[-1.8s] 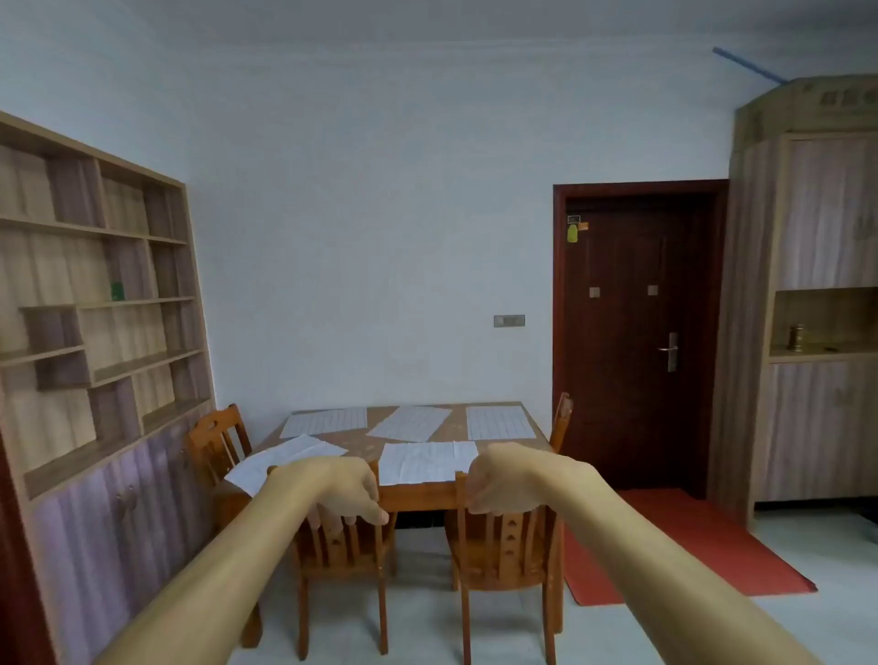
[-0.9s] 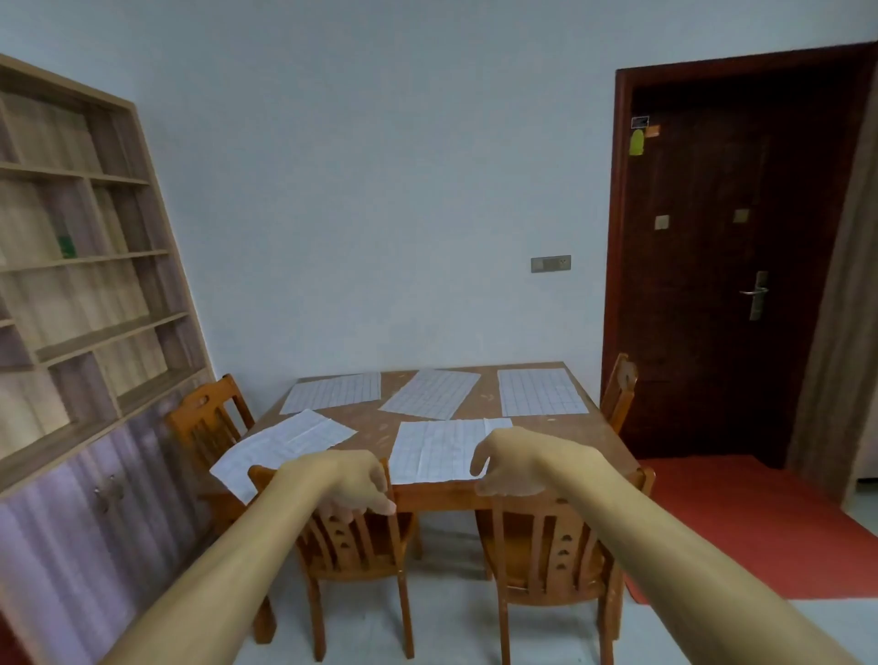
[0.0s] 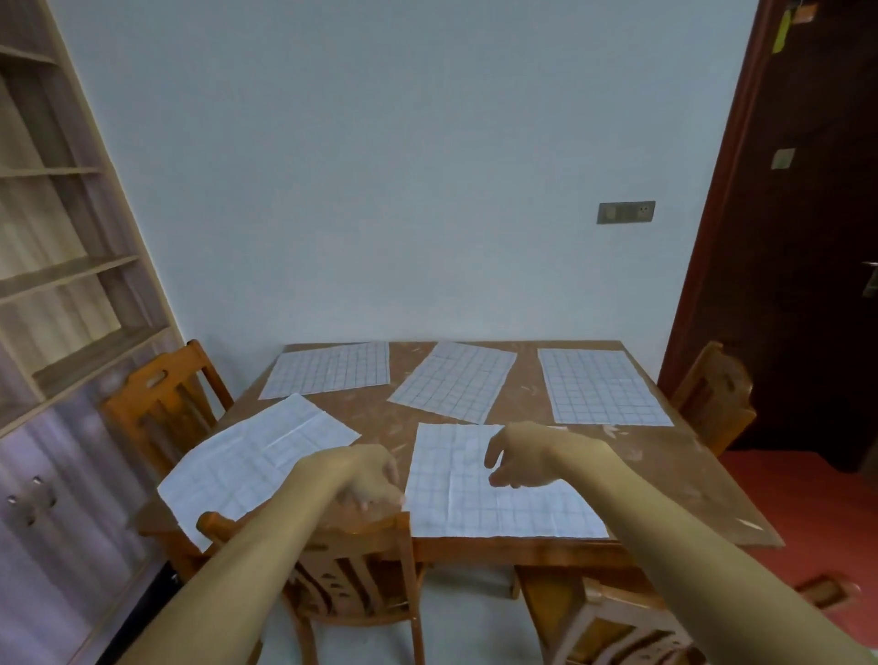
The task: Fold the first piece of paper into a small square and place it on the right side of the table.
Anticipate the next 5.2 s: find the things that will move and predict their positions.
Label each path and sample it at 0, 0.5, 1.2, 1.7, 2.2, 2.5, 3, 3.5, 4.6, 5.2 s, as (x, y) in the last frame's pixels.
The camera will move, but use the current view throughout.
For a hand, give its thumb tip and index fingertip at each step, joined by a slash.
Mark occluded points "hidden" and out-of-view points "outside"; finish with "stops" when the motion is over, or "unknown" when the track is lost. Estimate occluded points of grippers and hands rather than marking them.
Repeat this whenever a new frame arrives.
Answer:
white grid-patterned sheet: (491, 483) (491, 483) (491, 483) (494, 473) (480, 448) (506, 461) (526, 467) (539, 494) (526, 478) (491, 475)
left hand: (406, 495)/(398, 480) (402, 474)/(404, 474) (417, 512)/(433, 485) (418, 507)/(421, 501) (432, 439)/(431, 453) (413, 462)/(426, 452) (463, 421)/(460, 427) (474, 463)/(474, 455) (510, 486)/(521, 474) (469, 476)/(470, 484)
right hand: (489, 475)/(484, 462) (458, 467)/(452, 458) (452, 515)/(441, 489) (448, 521)/(437, 492) (457, 466)/(456, 466) (505, 487)/(499, 473) (581, 493)/(573, 490) (610, 509)/(611, 514) (561, 506)/(560, 524) (509, 491)/(519, 491)

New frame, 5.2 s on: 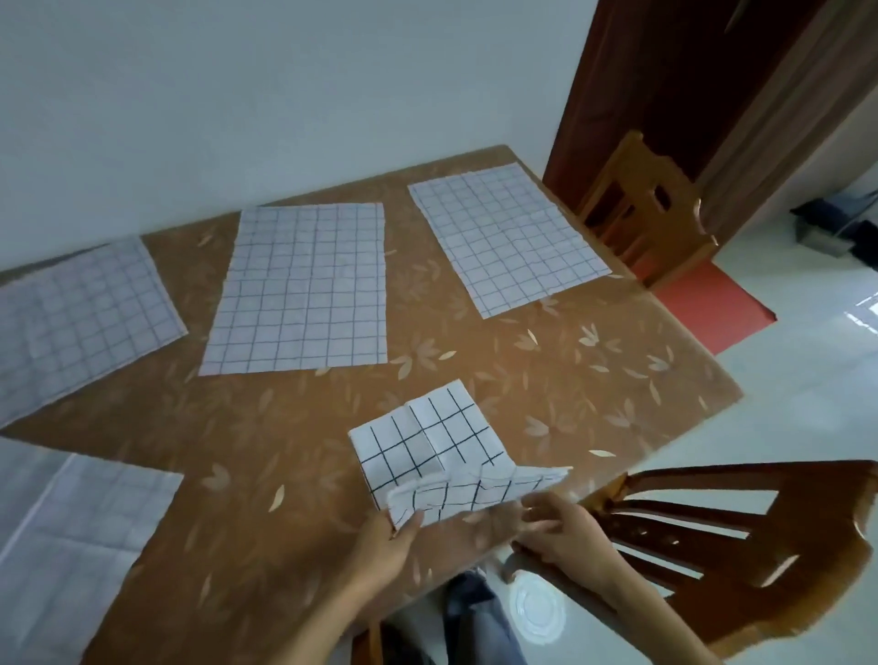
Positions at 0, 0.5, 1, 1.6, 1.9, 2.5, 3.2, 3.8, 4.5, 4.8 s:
white grid-patterned sheet: (442, 463) (428, 451) (430, 457) (439, 458) (442, 458) (443, 462) (439, 464) (424, 427) (456, 438) (456, 420)
left hand: (426, 511)/(429, 520) (401, 485)/(398, 477) (384, 510)/(378, 512) (383, 500)/(385, 515) (395, 518)/(381, 519) (428, 515)/(425, 506) (422, 553)/(421, 540) (428, 447)/(430, 434) (397, 421)/(399, 406) (385, 431)/(399, 421)
right hand: (512, 535)/(517, 515) (479, 455)/(490, 431) (492, 450)/(500, 433) (500, 443)/(507, 439) (505, 459)/(514, 445) (502, 460)/(503, 448) (487, 497)/(480, 480) (456, 410)/(451, 402) (483, 398)/(466, 394) (486, 393)/(484, 393)

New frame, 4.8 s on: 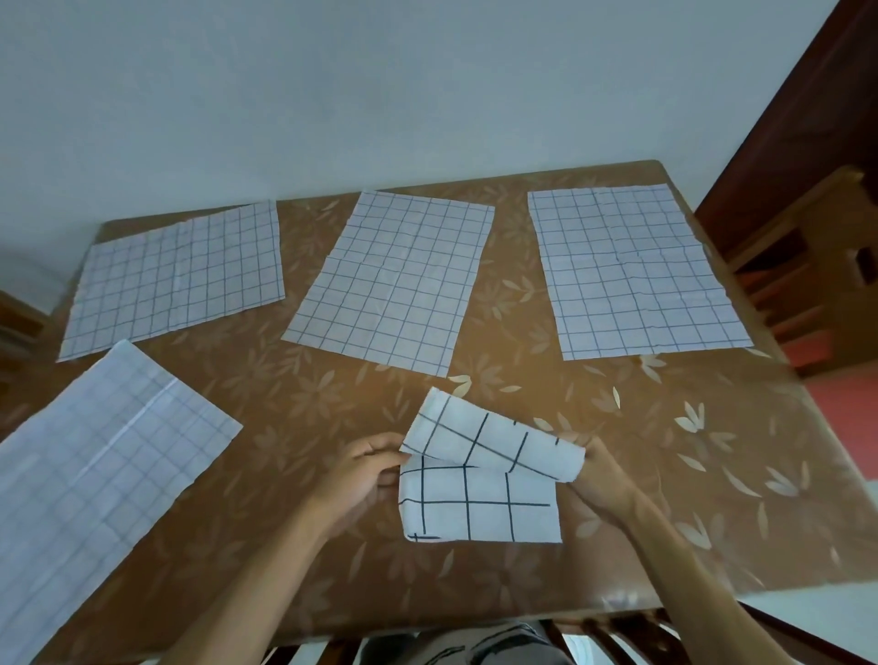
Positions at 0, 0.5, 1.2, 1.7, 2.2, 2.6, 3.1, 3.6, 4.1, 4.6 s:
white grid-patterned sheet: (483, 473) (470, 470) (484, 466) (474, 466) (490, 459) (491, 487) (474, 503) (465, 503) stops
left hand: (407, 459)/(424, 454) (414, 467)/(418, 422) (475, 470)/(477, 464) (466, 471)/(469, 464) (445, 466)/(448, 450) (434, 456)/(455, 467) (449, 560)/(464, 503) (448, 548)/(451, 496) (446, 528)/(446, 489) (433, 522)/(431, 479)
right hand: (526, 456)/(522, 457) (521, 458)/(514, 431) (484, 460)/(481, 450) (505, 451)/(486, 457) (528, 468)/(512, 458) (547, 460)/(518, 468) (502, 496)/(504, 474) (468, 525)/(477, 479) (482, 519)/(494, 477) (482, 523)/(488, 481)

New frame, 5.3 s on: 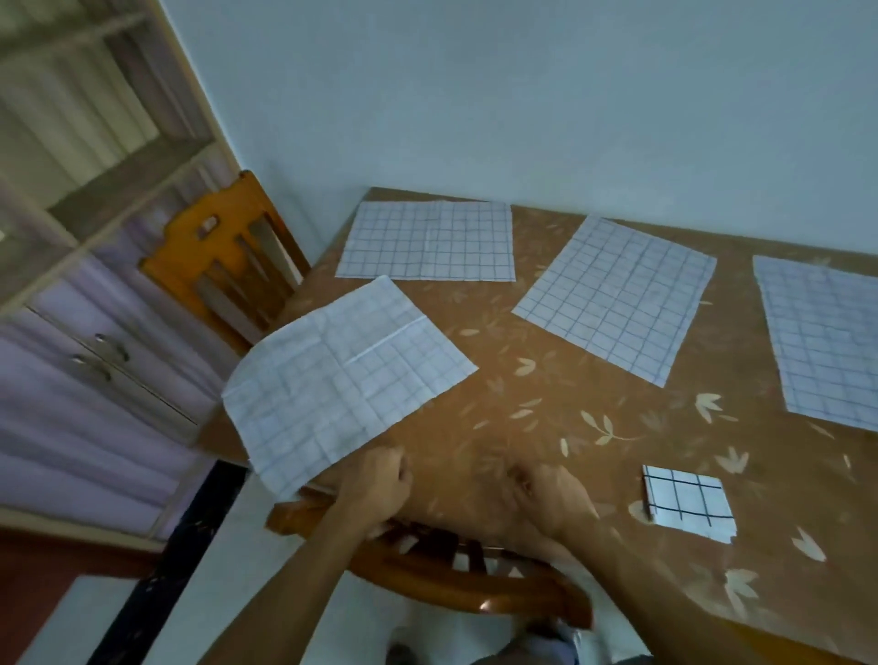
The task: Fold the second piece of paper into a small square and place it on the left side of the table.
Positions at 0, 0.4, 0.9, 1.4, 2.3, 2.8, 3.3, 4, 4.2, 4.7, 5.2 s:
white grid-patterned sheet: (336, 380) (336, 380) (336, 380) (346, 383) (363, 374) (371, 377) (364, 376) (371, 391) (372, 393) (365, 392) (367, 388)
left hand: (407, 463)/(403, 477) (253, 487)/(270, 483) (237, 474)/(256, 439) (234, 496)/(253, 470) (266, 365)/(273, 364) (269, 382)/(282, 366) (281, 345)/(286, 345) (289, 377)/(288, 371) (288, 383)/(286, 379) (298, 395)/(305, 371) (319, 434)/(335, 400)
right hand: (513, 478)/(513, 482) (346, 477)/(358, 477) (298, 473)/(294, 422) (297, 510)/(302, 459) (387, 411)/(376, 420) (421, 404)/(412, 423) (402, 423)/(403, 426) (435, 429)/(425, 445) (435, 429)/(432, 443) (430, 425)/(447, 429) (372, 427)/(401, 402)

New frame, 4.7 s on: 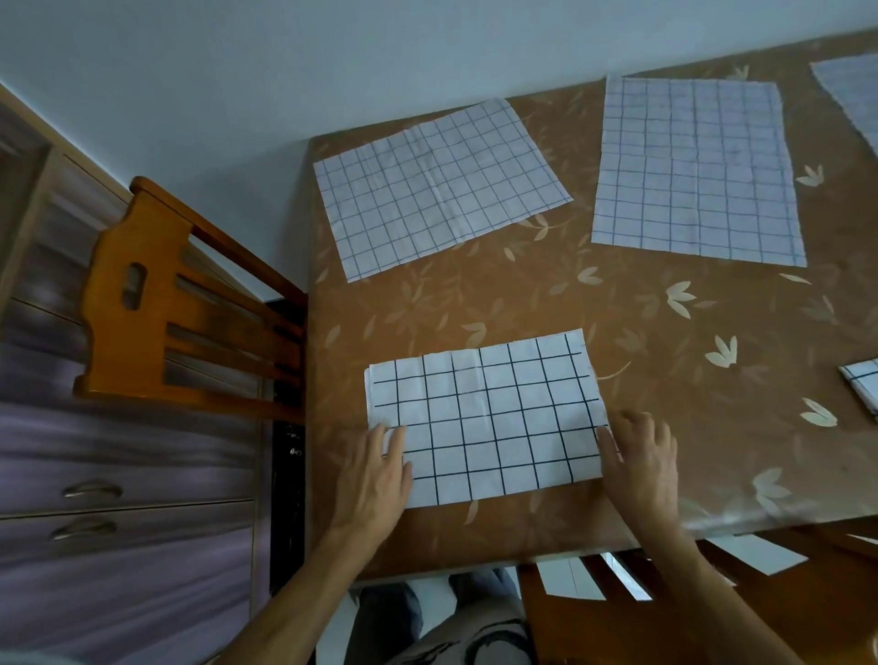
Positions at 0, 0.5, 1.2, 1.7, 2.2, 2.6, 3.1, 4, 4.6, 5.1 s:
white grid-patterned sheet: (484, 421) (482, 415) (484, 419) (444, 438) (396, 441) (392, 444) (394, 441) (394, 441) (391, 433) (405, 433)
left hand: (410, 467)/(399, 431) (462, 500)/(451, 446) (448, 506)/(440, 459) (488, 498)/(475, 450) (388, 491)/(389, 511) (359, 519)/(361, 520) (405, 519)/(386, 479) (407, 524)/(367, 479) (448, 474)/(444, 461) (375, 413)/(393, 426)
right hand: (602, 432)/(618, 427) (522, 462)/(534, 414) (597, 471)/(607, 479) (486, 482)/(495, 458) (452, 456)/(439, 428) (430, 499)/(409, 474) (431, 498)/(415, 470) (449, 431)/(450, 392) (504, 487)/(502, 463) (429, 450)/(445, 436)

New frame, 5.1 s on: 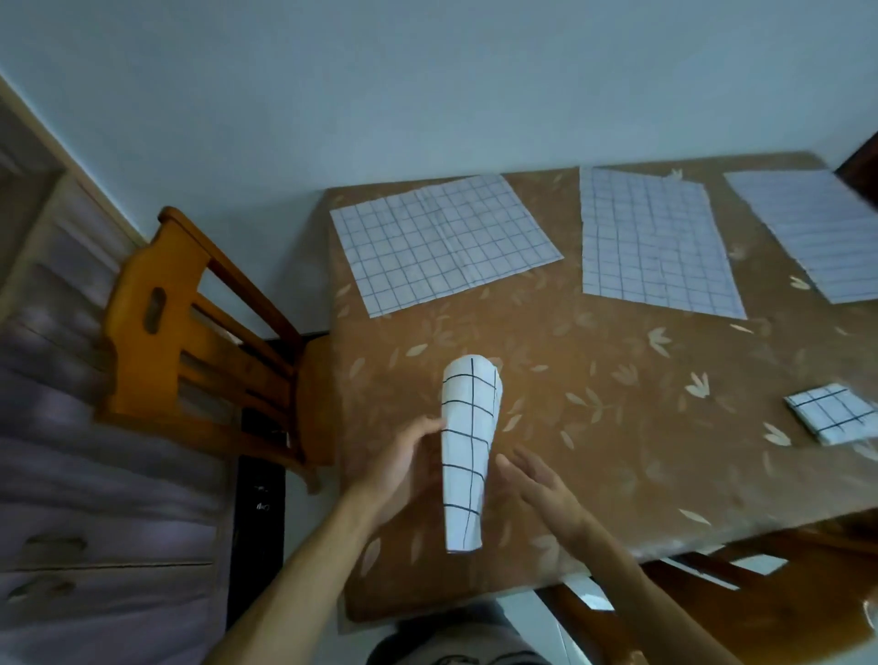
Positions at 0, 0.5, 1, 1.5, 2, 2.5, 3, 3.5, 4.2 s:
white grid-patterned sheet: (469, 446) (430, 480) (426, 446) (432, 417) (444, 495) (444, 497) (447, 499) (444, 509) (444, 485)
left hand: (445, 426)/(464, 436) (385, 434)/(400, 423) (355, 412)/(372, 411) (372, 411)/(383, 385) (400, 492)/(398, 460) (428, 520)/(420, 494) (423, 534)/(407, 494) (427, 481)/(428, 482) (411, 476)/(413, 471)
right hand: (494, 460)/(497, 452) (463, 452)/(459, 443) (504, 420)/(486, 430) (485, 413)/(480, 385) (486, 497)/(489, 467) (427, 525)/(426, 486) (479, 465)/(487, 447) (462, 454)/(463, 429) (471, 485)/(462, 469)

